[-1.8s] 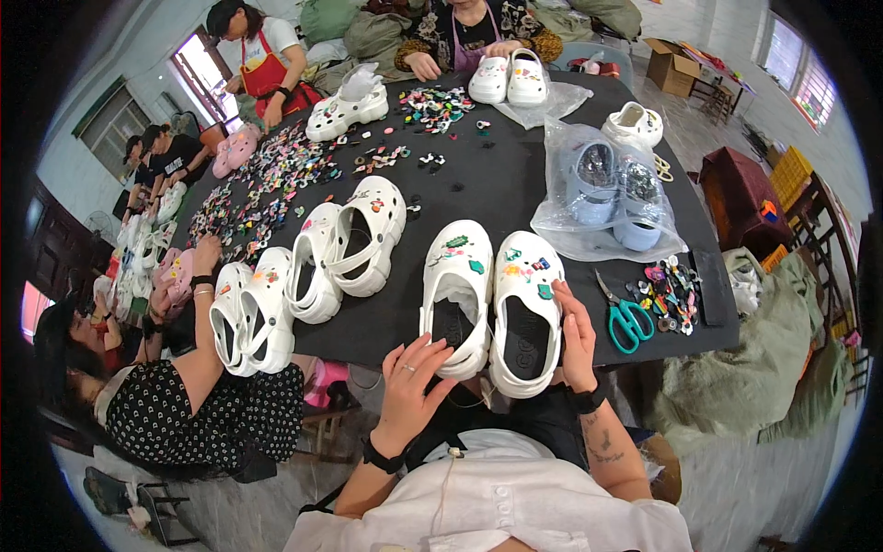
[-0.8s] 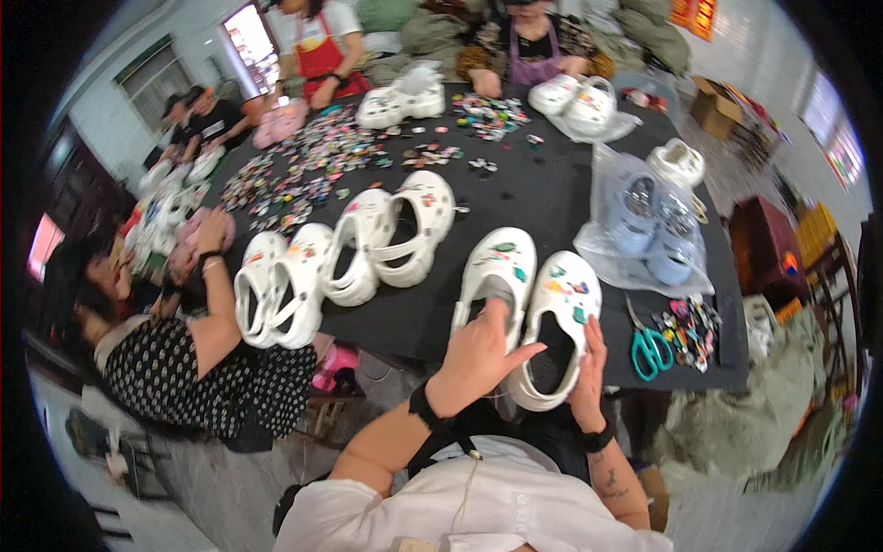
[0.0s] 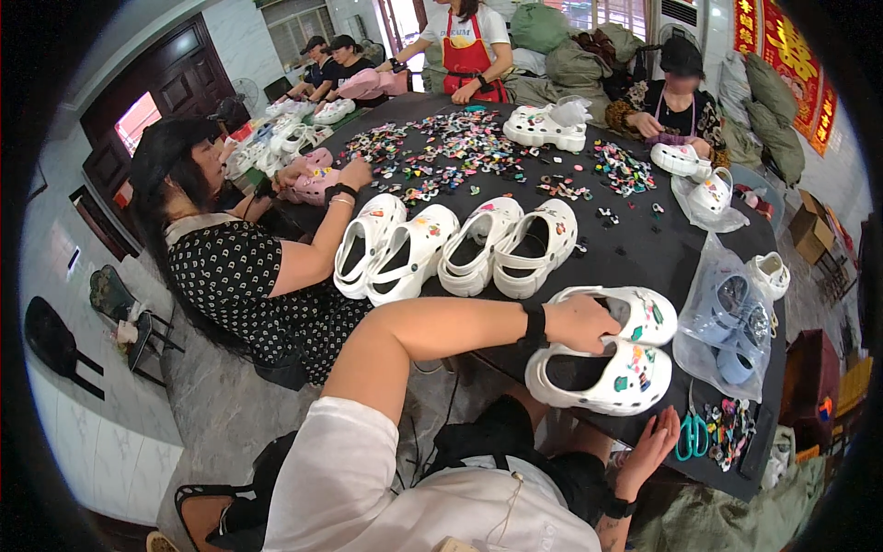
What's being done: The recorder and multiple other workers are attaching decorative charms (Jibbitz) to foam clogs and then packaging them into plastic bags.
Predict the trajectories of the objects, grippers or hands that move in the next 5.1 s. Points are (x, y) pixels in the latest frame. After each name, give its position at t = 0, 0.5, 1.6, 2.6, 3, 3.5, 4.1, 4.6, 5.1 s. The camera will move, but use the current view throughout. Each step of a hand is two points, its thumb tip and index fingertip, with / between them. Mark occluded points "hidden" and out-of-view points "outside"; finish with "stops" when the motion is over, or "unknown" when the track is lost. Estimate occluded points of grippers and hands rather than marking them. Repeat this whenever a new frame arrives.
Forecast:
white clog with charms: (624, 315) (651, 375) (641, 376) stops
white clog with charms: (602, 378) (592, 372) (588, 337) (577, 337) stops
green burst-shaped charm: (657, 313) (650, 414) (639, 410) (632, 415) (633, 413) (634, 413) (634, 413) (640, 410) (664, 418)
small dark green charm: (650, 355) (609, 398) hidden (573, 373) stops
left hand: (599, 349)/(604, 337) (627, 341)/(634, 350) (586, 411)/(604, 366) (577, 439)/(600, 431) (561, 398)/(573, 379) (561, 400)/(564, 360) (589, 440)/(616, 429) stops
right hand: (667, 430)/(675, 412) (661, 430)/(683, 410) (618, 427)/(671, 393) (635, 432)/(658, 423) (615, 414)/(647, 421) (624, 417)/(640, 424) (623, 416)/(637, 422) (635, 417)/(641, 425) (674, 418)/(658, 433)

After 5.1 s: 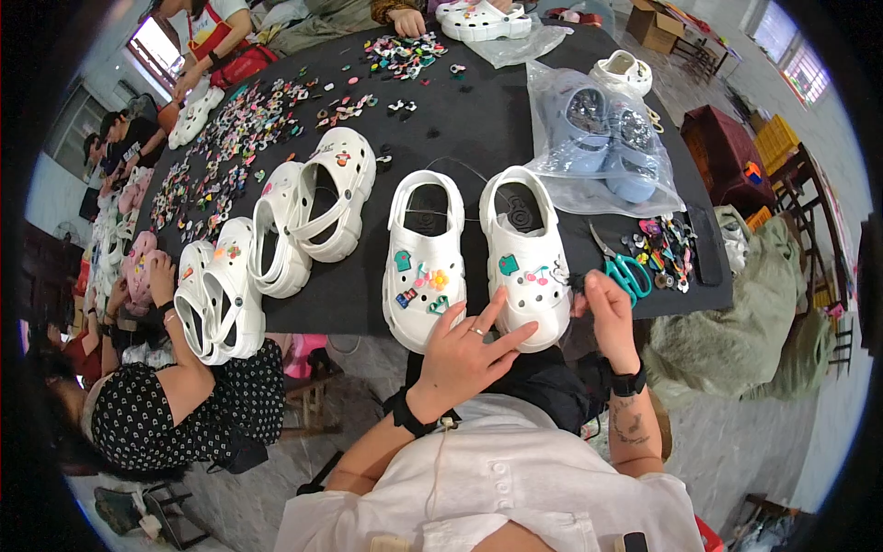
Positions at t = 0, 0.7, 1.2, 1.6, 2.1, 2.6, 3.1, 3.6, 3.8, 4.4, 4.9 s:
small dark green charm: (437, 305) (437, 305) (437, 305) hidden hidden hidden hidden hidden hidden (494, 352) hidden
left hand: (508, 352)/(534, 326) (506, 350)/(530, 325) (469, 305)/(424, 296) (458, 299)/(444, 289) (451, 294)/(440, 294) (446, 288)/(435, 298) (442, 285)/(429, 298) (435, 287)/(425, 297) (432, 289)/(422, 302) (493, 339)/(484, 342) (491, 357)/(481, 361)
right hand: (587, 278)/(579, 301) (637, 260)/(654, 273) (527, 319)/(552, 322) (504, 320)/(531, 326) (508, 314)/(531, 322) (509, 313)/(532, 322) (499, 319)/(525, 324) (448, 356)/(432, 330) (449, 353)/(428, 334) (487, 365)/(492, 324) (656, 257)/(657, 252)

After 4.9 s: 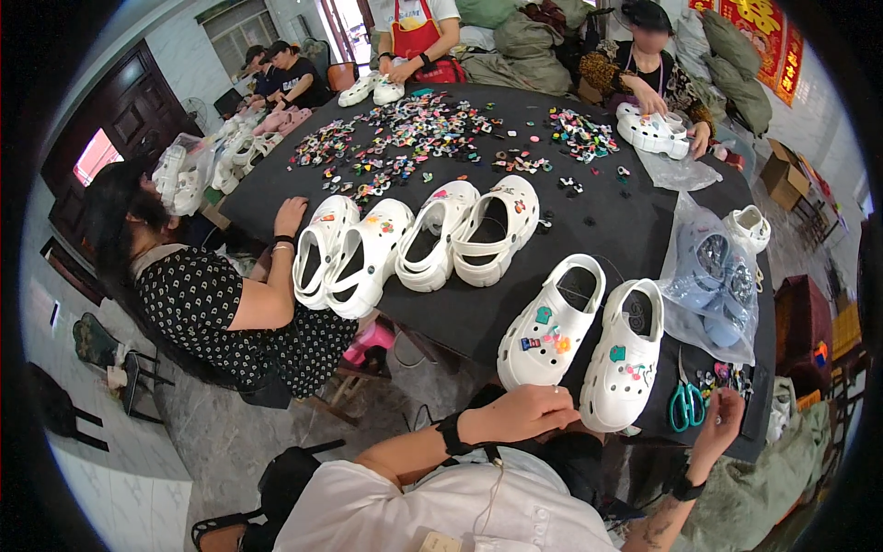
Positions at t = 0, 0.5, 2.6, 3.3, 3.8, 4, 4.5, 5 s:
white clog with charms: (624, 355) (624, 355) (620, 314) (557, 251) (544, 263) (544, 263) (544, 263) (549, 255)
white clog with charms: (552, 326) (552, 326) (570, 374) (590, 304) (596, 307) stops
left hand: (571, 420)/(559, 420) (546, 419)/(535, 415) (564, 330)/(569, 315) (574, 281)/(550, 282) (473, 314)/(474, 299) (398, 326)/(370, 314) (358, 275)/(302, 270) (558, 313)/(541, 270)
right hand: (718, 397)/(720, 393) (722, 393)/(728, 389) (655, 388)/(656, 381) (655, 381)/(657, 374) (654, 382)/(655, 374) (655, 381)/(656, 374) (604, 372)/(627, 344) (612, 356)/(624, 335)

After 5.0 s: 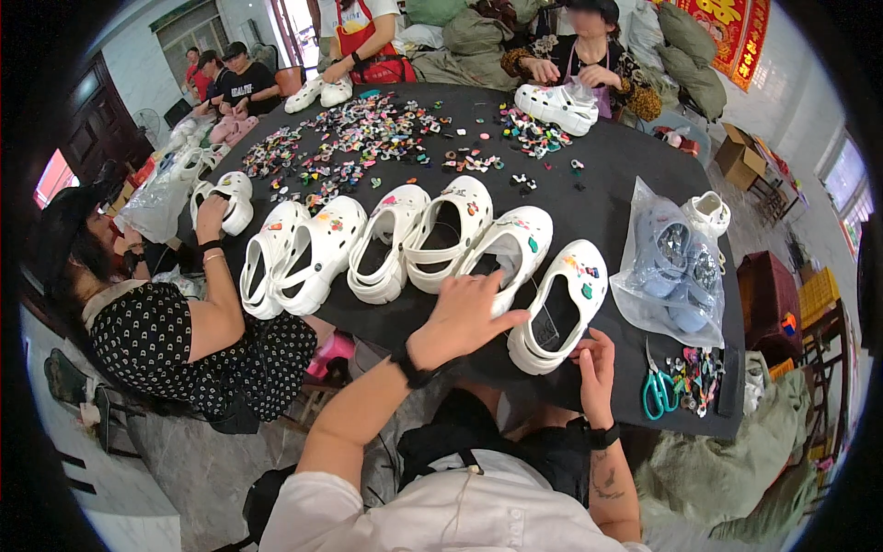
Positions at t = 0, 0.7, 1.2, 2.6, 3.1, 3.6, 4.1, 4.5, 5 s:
white clog with charms: (505, 257) (482, 187) (349, 130) (357, 155) stops
white clog with charms: (560, 306) (542, 230) (406, 154) (398, 172) (391, 167) stops
blue clog with charms: (695, 283) (695, 283) (695, 283) (695, 283) (695, 283) (695, 283) (698, 274) (693, 257) (692, 248)
left hand: (519, 317)/(497, 274) (500, 207)/(493, 200) (360, 152)/(361, 145) (375, 169)/(366, 163) (385, 175)/(371, 146) (399, 392)/(397, 371) (440, 398)/(441, 378) (445, 409)/(448, 391) (439, 406)/(441, 389)
right hand: (578, 353)/(588, 331) (582, 351)/(580, 339) (573, 354)/(575, 344) (564, 366)/(569, 359) (548, 360)/(555, 350) (664, 324)/(683, 289) (688, 324)/(691, 301) (654, 288)/(669, 255) (658, 284)/(683, 270)

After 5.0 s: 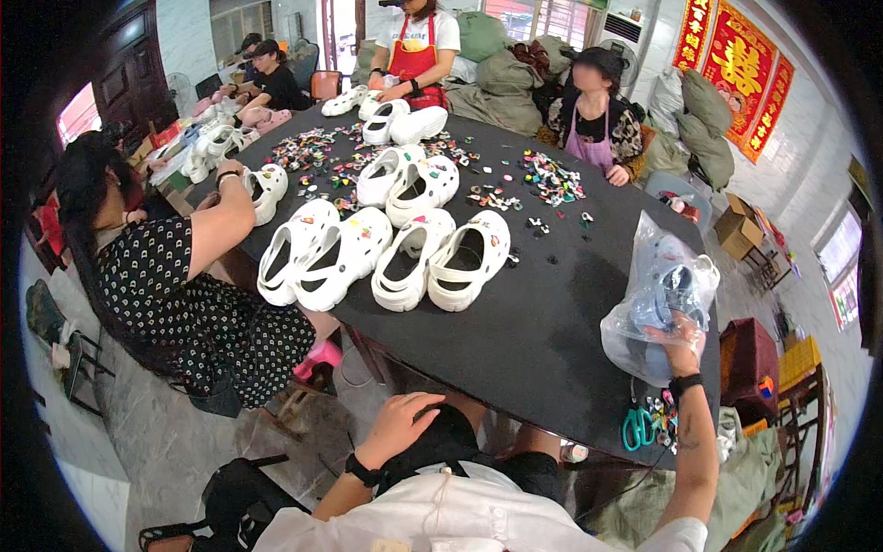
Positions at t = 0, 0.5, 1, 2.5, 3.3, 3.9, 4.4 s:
clear plastic bag: (661, 304) (498, 416) (466, 419) (380, 385) (569, 401) (492, 374) (574, 420)
blue clog with charms: (651, 293) (491, 425) (478, 437) (527, 315) stops
blue clog with charms: (682, 301) (554, 385) (541, 392) (618, 332) stops
left hand: (436, 413)/(440, 398) (440, 367)/(445, 341) (438, 383)/(447, 359) (476, 441)/(492, 431) (481, 444)/(496, 405) (482, 387)/(485, 359) (547, 438)/(559, 393)
right hand: (647, 330)/(671, 320) (592, 466)/(591, 442) (588, 464)/(580, 454) (510, 412)/(547, 350) (565, 430)/(569, 417) (525, 471)/(561, 396) (565, 421)/(579, 395)

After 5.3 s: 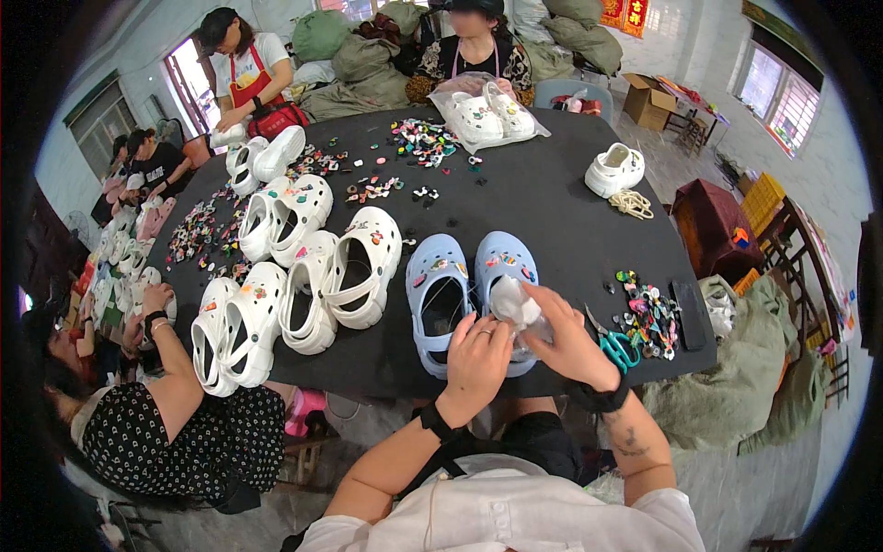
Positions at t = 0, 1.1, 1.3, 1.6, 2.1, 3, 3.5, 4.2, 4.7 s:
blue clog with charms: (506, 294) (506, 302) (503, 302) (503, 298) (501, 290) (501, 292) (504, 297) (512, 315) (510, 317)
left hand: (511, 340)/(510, 325) (520, 360)/(512, 338) (519, 361)/(513, 342) (520, 361)/(512, 343) (528, 360)/(519, 348) (522, 359)/(515, 354) (522, 361)/(516, 357) (510, 371)/(514, 355) (454, 311)/(448, 284)
right hand: (540, 333)/(531, 286) (507, 283)/(489, 242) (520, 317)/(503, 269) (535, 348)/(516, 304) (530, 310)/(524, 273) (534, 312)/(529, 300) (512, 289)/(513, 248) (515, 292)/(511, 276) (615, 360)/(623, 341)

